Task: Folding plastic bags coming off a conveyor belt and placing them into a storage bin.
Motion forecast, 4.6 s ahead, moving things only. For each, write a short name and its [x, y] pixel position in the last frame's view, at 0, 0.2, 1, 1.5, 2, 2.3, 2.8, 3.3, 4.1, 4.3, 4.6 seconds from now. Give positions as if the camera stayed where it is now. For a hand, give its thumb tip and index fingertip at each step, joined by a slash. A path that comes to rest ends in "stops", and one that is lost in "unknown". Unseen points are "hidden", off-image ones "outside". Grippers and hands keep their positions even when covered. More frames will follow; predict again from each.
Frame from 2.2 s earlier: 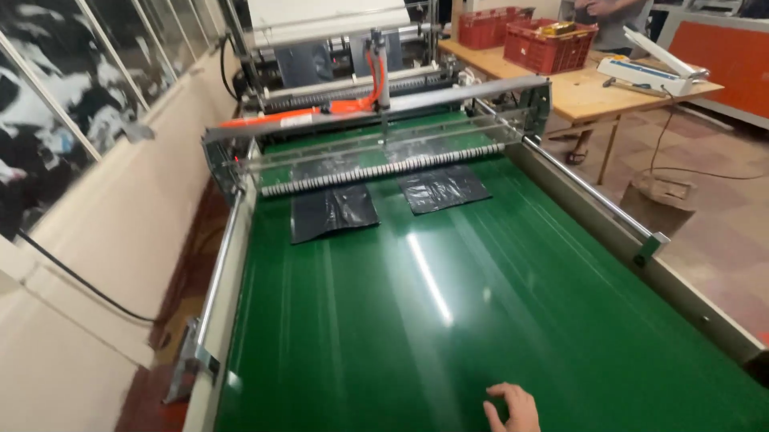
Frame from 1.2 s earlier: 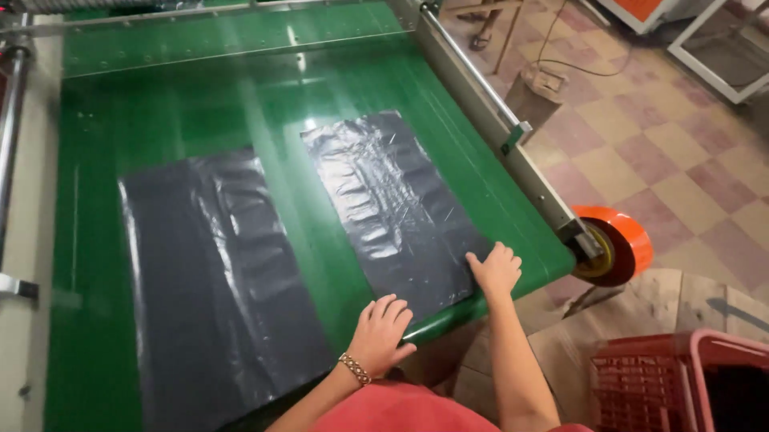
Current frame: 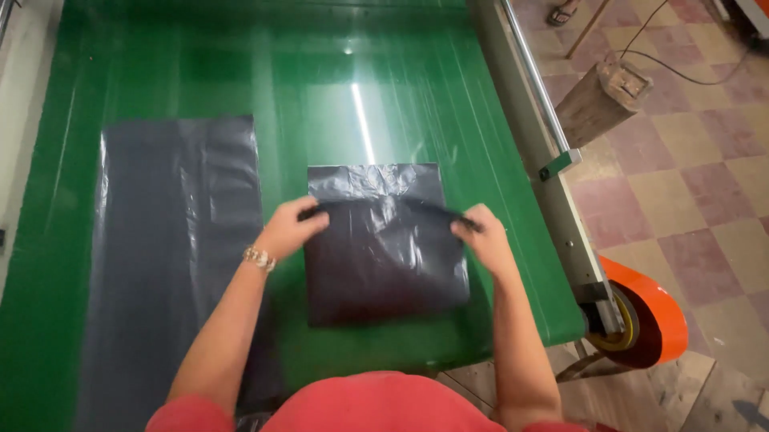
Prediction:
black plastic bag: [384, 250] [382, 230] [379, 227] [378, 258] [381, 262] [377, 261] [384, 274] [407, 283] stops
left hand: [326, 221]/[318, 210] [329, 187]/[316, 185] [357, 206]/[364, 208] [296, 225]/[330, 227] [384, 266]/[377, 235] [365, 299]/[346, 251] [367, 330]/[375, 331] [385, 272]/[368, 272] [286, 380]/[256, 352] [273, 412]/[240, 378] [245, 373]/[239, 362]
right hand: [452, 227]/[462, 228] [433, 186]/[442, 185] [421, 176]/[426, 163] [448, 276]/[438, 274] [383, 263]/[379, 234] [395, 260]/[410, 224] [359, 328]/[353, 306] [423, 296]/[420, 297] [309, 382]/[299, 372] [285, 370]/[273, 355] [279, 364]/[252, 337]

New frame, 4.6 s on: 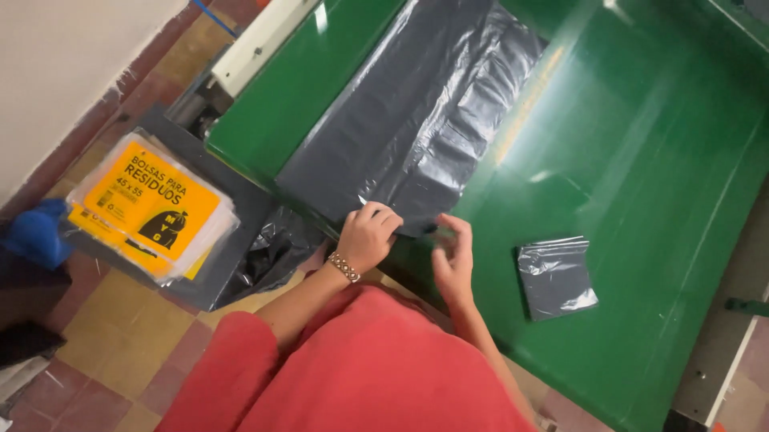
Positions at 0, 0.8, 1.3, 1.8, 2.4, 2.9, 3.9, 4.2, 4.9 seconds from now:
black plastic bag: [415, 114] [408, 139] [425, 122] [419, 110] [417, 112] [413, 121] [401, 137] [407, 136] [411, 164]
left hand: [394, 233]/[400, 223] [299, 191]/[303, 182] [402, 27]/[395, 21] [361, 84]/[346, 81] [353, 118]/[346, 83] [435, 146]/[438, 117] [350, 125]/[343, 92] [350, 144]/[342, 146] [402, 142]/[384, 140]
right hand: [439, 251]/[444, 216] [443, 267]/[434, 254] [504, 92]/[510, 88] [473, 159]/[497, 156] [479, 159]/[506, 148] [473, 88]/[487, 83] [455, 184]/[449, 179] [385, 186]/[390, 144] [425, 184]/[420, 184]

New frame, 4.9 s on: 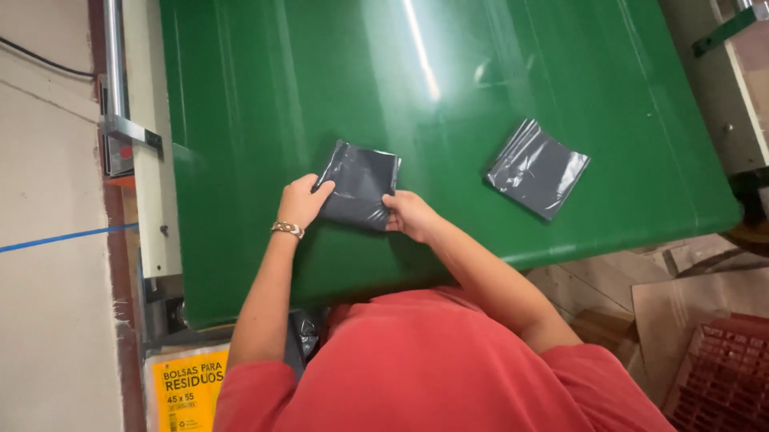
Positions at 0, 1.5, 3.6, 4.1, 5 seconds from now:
black plastic bag: [358, 186] [540, 168] outside outside hidden
left hand: [332, 184]/[319, 195] [514, 153]/[493, 137] unknown
right hand: [379, 196]/[377, 198] [552, 181]/[594, 148] outside outside outside

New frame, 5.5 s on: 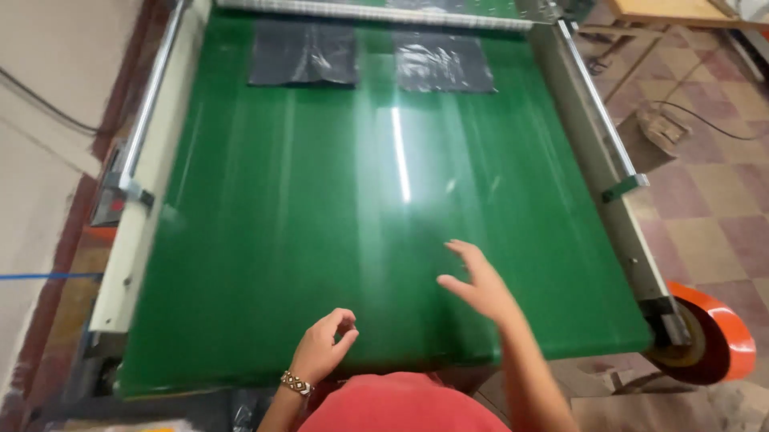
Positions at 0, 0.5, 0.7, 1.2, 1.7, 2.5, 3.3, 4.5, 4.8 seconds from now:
black plastic bag: [305, 46] [305, 46] [305, 46] [281, 244] [281, 244] [274, 257] [294, 236] [288, 268] [294, 273]
left hand: [353, 332]/[353, 325] [312, 322]/[306, 311] [331, 320]/[313, 281] [344, 376]/[338, 334] [328, 370]/[327, 334] [217, 352]/[227, 340] [228, 299]/[211, 281] [195, 236]/[244, 240] [236, 262]/[218, 250]
right hand: [442, 280]/[447, 245] [393, 276]/[393, 263] [402, 289]/[404, 277] [382, 325]/[380, 311] [339, 312]/[336, 315] [373, 331]/[371, 324] [344, 200]/[353, 198] [352, 267]/[347, 264] [363, 286]/[354, 282]

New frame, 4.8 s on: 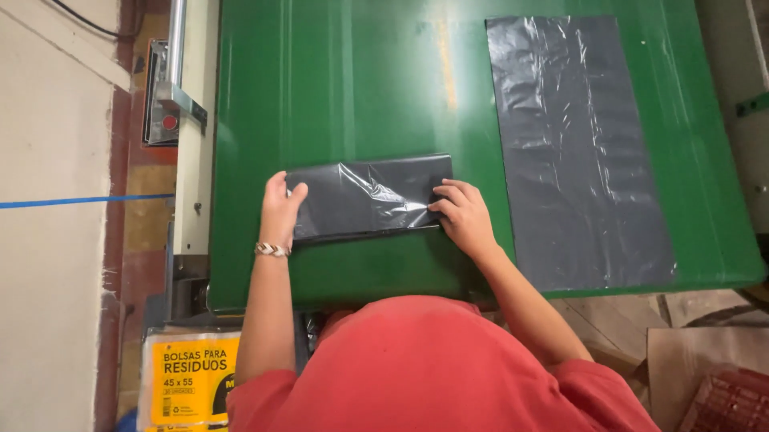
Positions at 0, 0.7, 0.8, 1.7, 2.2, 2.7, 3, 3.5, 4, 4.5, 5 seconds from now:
black plastic bag: [369, 198] [403, 217] [403, 232] [378, 215] stops
black plastic bag: [574, 150] [574, 150] [574, 150] [531, 154] [559, 149] [551, 170] [516, 161] [510, 161] [518, 178] [522, 173] [552, 198]
left hand: [305, 186]/[283, 173] [392, 277]/[384, 273] [394, 228]/[397, 239] [529, 287]/[531, 254] [542, 274]/[547, 261] [536, 224]/[530, 214] [512, 96]/[494, 89] [509, 102]/[498, 77] [463, 117]/[490, 130] [503, 205]/[504, 177] [570, 233]/[555, 231]
right hand: [441, 212]/[433, 209] [379, 278]/[370, 267] [402, 280]/[383, 268] [625, 255]/[659, 261] [691, 228]/[715, 202] [679, 234]/[674, 211] [615, 113]/[627, 116] [579, 103]/[599, 79] [632, 157]/[635, 151] [614, 196]/[610, 190] [552, 237]/[550, 231]

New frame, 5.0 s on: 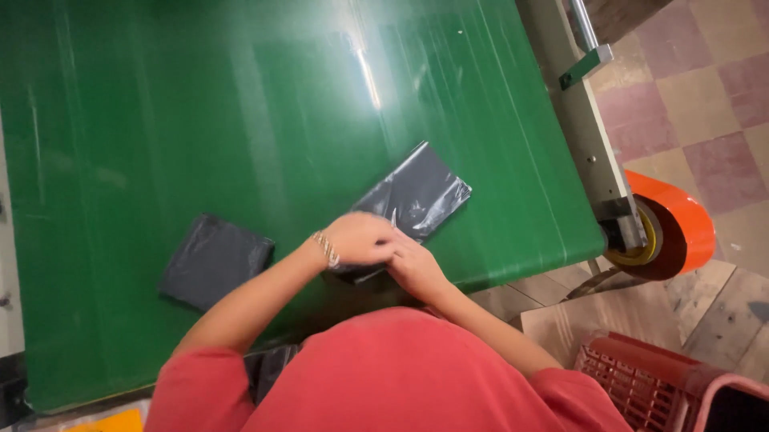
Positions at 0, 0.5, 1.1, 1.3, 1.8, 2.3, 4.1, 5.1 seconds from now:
black plastic bag: [406, 204] [419, 198] [403, 215] [290, 238] [230, 255] [234, 269] outside hidden
left hand: [399, 248]/[392, 246] [400, 176]/[383, 183] [366, 233]/[353, 230] [241, 247]/[221, 255] [197, 243]/[177, 247] [219, 250]/[210, 233] [397, 268]/[396, 268] [339, 274]/[336, 277]
right hand: [385, 255]/[378, 250] [442, 215]/[436, 213] [415, 220]/[428, 202] [306, 248]/[318, 224] [240, 270]/[256, 251] [225, 275]/[240, 212] outside outside

